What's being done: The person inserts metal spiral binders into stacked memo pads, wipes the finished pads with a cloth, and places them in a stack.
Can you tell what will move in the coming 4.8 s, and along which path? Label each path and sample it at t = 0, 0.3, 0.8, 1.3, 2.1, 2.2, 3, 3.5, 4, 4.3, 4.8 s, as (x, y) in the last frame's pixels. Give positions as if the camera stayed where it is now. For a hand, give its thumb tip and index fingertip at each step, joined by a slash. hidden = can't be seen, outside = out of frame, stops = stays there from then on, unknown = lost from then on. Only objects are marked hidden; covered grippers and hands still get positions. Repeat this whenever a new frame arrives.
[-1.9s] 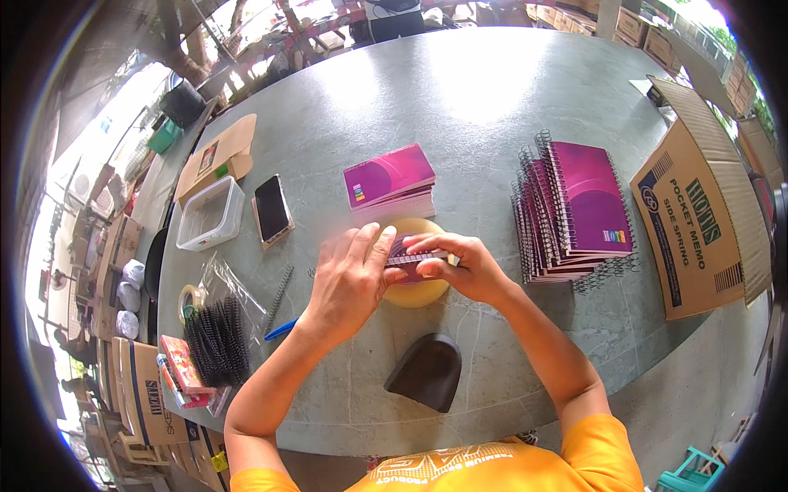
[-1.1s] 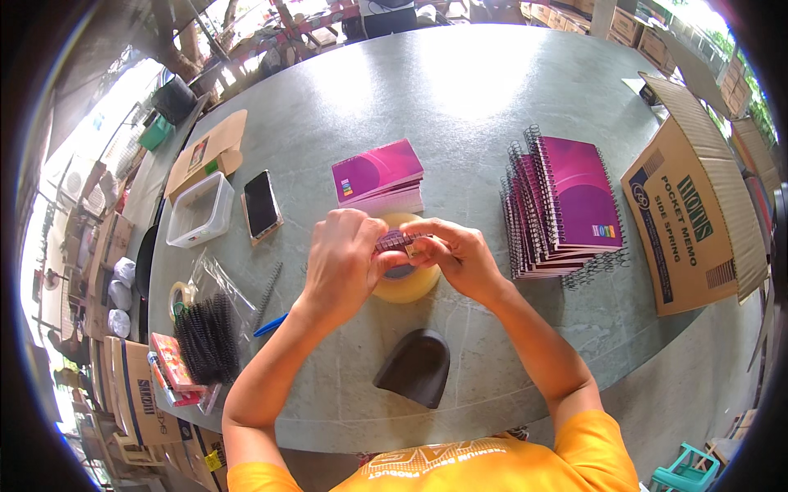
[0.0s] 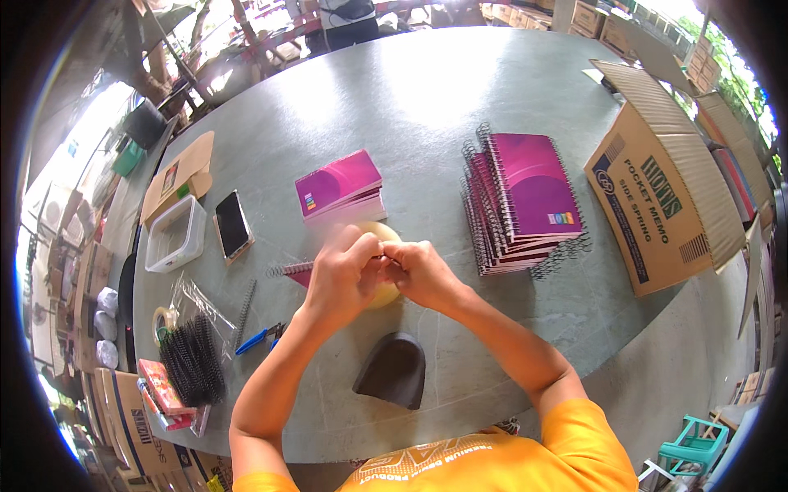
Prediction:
magenta memo pad: (323, 271) (354, 234) (548, 182) (542, 178) stops
magenta memo pad: (337, 182) (337, 182) (337, 182) (337, 182) (334, 214) (358, 237) (358, 264) stops
black spiral coil: (308, 267) (343, 201) (573, 175) (508, 185) (508, 185) (508, 185) hidden hidden hidden hidden hidden
black spiral coil: (244, 315) (244, 315) (244, 315) (244, 315) (244, 315) (244, 315) (244, 314) (264, 303) (259, 295) (266, 285) (281, 284)
left hand: (364, 261)/(369, 244) (311, 240)/(297, 202) (536, 220)/(520, 165) (443, 247)/(419, 203) (313, 272)/(313, 246) (335, 263)/(334, 243) (268, 282)/(256, 275) (299, 290)/(301, 282) (299, 271)/(297, 263) (298, 282)/(296, 264) (377, 351)/(376, 323)
right hand: (382, 264)/(369, 257) (428, 234)/(415, 224) (582, 190)/(570, 165) (561, 231)/(555, 176) (352, 213)/(340, 199) (378, 248)/(370, 223) (337, 270)/(340, 264) (331, 266)/(330, 258) (336, 271)/(322, 263) (312, 265)/(311, 257) (355, 264)/(351, 245)

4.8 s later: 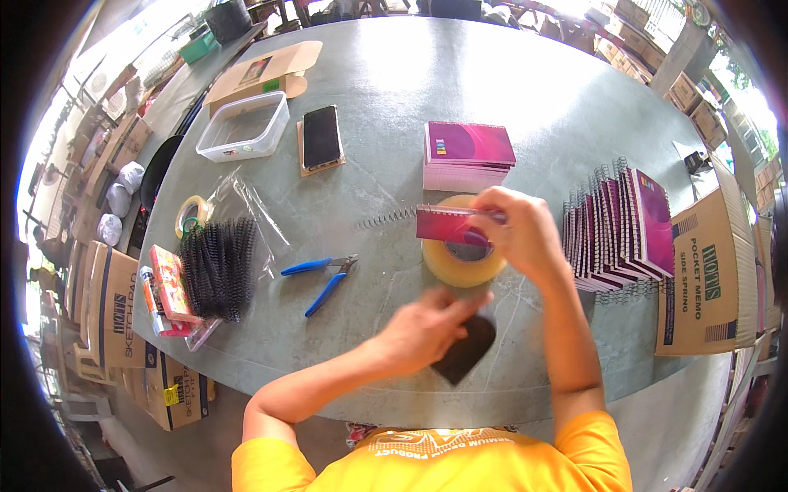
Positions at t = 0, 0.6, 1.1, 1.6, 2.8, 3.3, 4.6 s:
magenta memo pad: (458, 226) (474, 229) (474, 234) (473, 229) (496, 239) (476, 228) (481, 234)
black rounded rubber pad: (462, 344) (421, 221) (429, 236) (445, 289) (479, 233) (440, 333) (440, 333)
black spiral coil: (400, 216) (424, 217) (433, 215) (427, 199) hidden (443, 213) (464, 222)
left hand: (453, 320)/(467, 292) (403, 219)/(416, 186) (403, 222)/(423, 195) (430, 254)/(445, 234) (471, 251)/(492, 227) (571, 436)/(597, 417) (471, 236)/(469, 213)
right hand: (469, 226)/(472, 207) (488, 238)/(481, 222) (485, 238)/(477, 221) (486, 228)/(481, 213) (483, 248)/(471, 230) (485, 247)/(479, 224) (496, 239)/(495, 222)

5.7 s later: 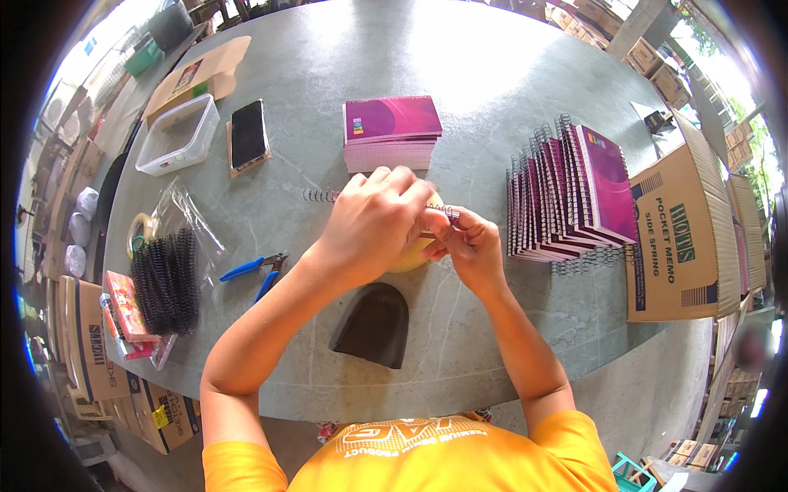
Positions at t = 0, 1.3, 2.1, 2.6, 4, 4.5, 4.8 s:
magenta memo pad: (412, 215) (663, 137) (608, 183) stops
magenta memo pad: (392, 118) (392, 118) (392, 118) (392, 118) (369, 228) (378, 227) (372, 215)
black spiral coil: (382, 203) (656, 123) (576, 185) (576, 185) hidden hidden hidden
left hand: (433, 218)/(419, 197) (345, 225)/(336, 191) outside (445, 398)/(422, 408) (223, 237)/(215, 234) (239, 239)/(231, 239) (252, 239)/(241, 229)
right hand: (435, 225)/(424, 213) (635, 226)/(649, 186) (623, 196)/(646, 165) (379, 143)/(374, 115) (377, 228)/(381, 222) (379, 220)/(384, 211) (369, 209)/(374, 204)

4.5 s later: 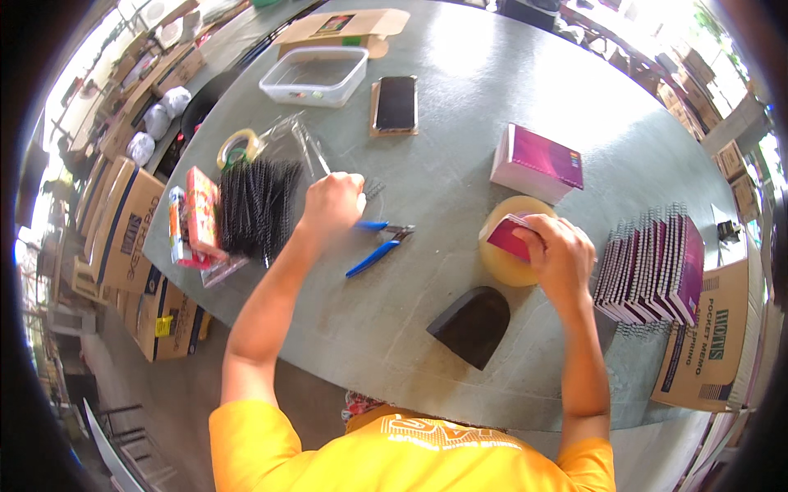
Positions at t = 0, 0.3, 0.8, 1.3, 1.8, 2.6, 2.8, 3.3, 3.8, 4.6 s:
magenta memo pad: (523, 240) (523, 228) (523, 227) (525, 228) (532, 228) (530, 226) (536, 230) (533, 225) (523, 228) (519, 232)
black rounded rubber pad: (472, 326) (472, 326) (472, 326) (472, 326) (472, 326) (472, 326) (472, 326) (495, 291) (491, 258) (504, 270)
black spiral coil: (357, 197) (369, 198) (410, 205) (437, 249) (423, 200) (445, 197) (455, 190) (446, 167) (446, 196) (461, 201)
left hand: (360, 197)/(350, 194) (371, 203)/(363, 189) (436, 202)/(438, 202) (465, 235)/(467, 221) (445, 210)/(443, 193) (478, 197)/(472, 193) (464, 206)/(464, 193) (475, 293)/(494, 258) (474, 229)/(496, 211) (494, 235)/(516, 220)
right hand: (521, 234)/(527, 228) (517, 221)/(521, 219) (506, 217)/(514, 218) (506, 217)/(506, 211) (482, 208)/(507, 214) (499, 214)/(505, 209) (495, 206)/(501, 192) (550, 234)/(549, 217) (535, 232)/(531, 221) (527, 242)/(525, 229)

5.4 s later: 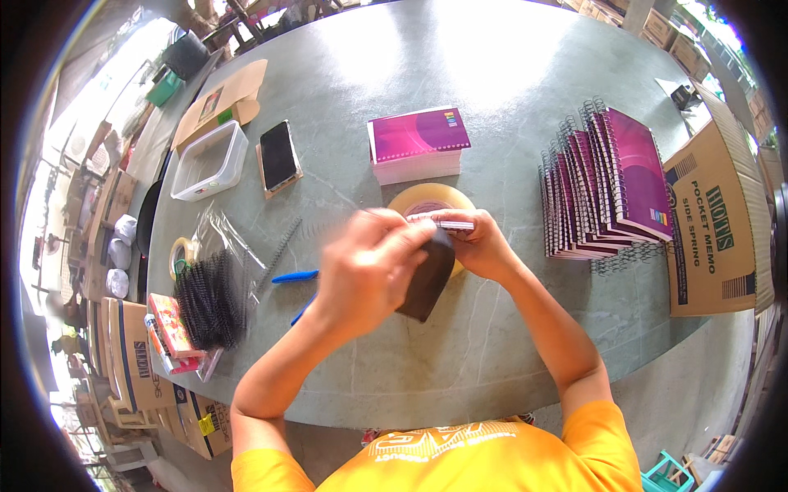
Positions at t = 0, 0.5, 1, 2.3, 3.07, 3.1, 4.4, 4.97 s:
magenta memo pad: (437, 225) (402, 227) (423, 219) (545, 124) (643, 169) stops
magenta memo pad: (419, 133) (419, 133) (419, 133) (419, 133) (419, 133) (419, 133) (415, 205) (428, 216)
black rounded rubber pad: (422, 276) (439, 335) (425, 330) stops
black spiral coil: (351, 223) (391, 220) (406, 216) (614, 116) (608, 165) (608, 165) (608, 165) hidden
black spiral coil: (277, 253) (277, 253) (277, 253) (277, 253) (277, 253) (277, 253) (270, 252) (306, 271)
left hand: (404, 250)/(416, 222) (436, 312)/(442, 289) (427, 228)/(425, 197) (442, 304)/(438, 266) outside outside (296, 227)/(285, 218) (367, 238)/(369, 190)
right hand: (433, 241)/(413, 223) (427, 235)/(410, 215) (431, 237)/(423, 225) (591, 153)/(587, 104) (658, 164)/(670, 134) (657, 165)/(668, 136) (426, 208)/(425, 200) (392, 209)/(401, 202)

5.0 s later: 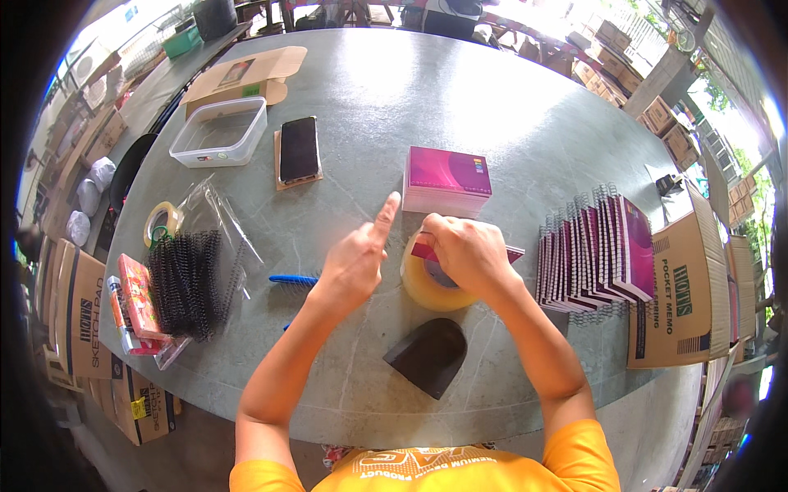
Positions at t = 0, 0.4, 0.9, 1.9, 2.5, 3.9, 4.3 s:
magenta memo pad: (458, 252) (452, 248) (447, 252) (470, 249) (456, 254) (471, 250) (481, 259)
black rounded rubber pad: (428, 357) (428, 357) (428, 357) (431, 280) (422, 238) (469, 370) (459, 362)
black spiral coil: (326, 277) (354, 249) (374, 240) (399, 231) (430, 240) (460, 231) (481, 246)
left hand: (383, 258)/(399, 213) (389, 244)/(393, 234) (401, 242)/(400, 226) (417, 298)/(431, 262) (411, 249)/(431, 227) (465, 343)/(475, 318) (487, 263)/(505, 240)
right hand: (422, 237)/(430, 232) (424, 240)/(428, 233) (428, 245)/(420, 235) (476, 250)/(472, 237) (460, 264)/(454, 246) (475, 263)/(466, 240) (473, 260)/(465, 257)

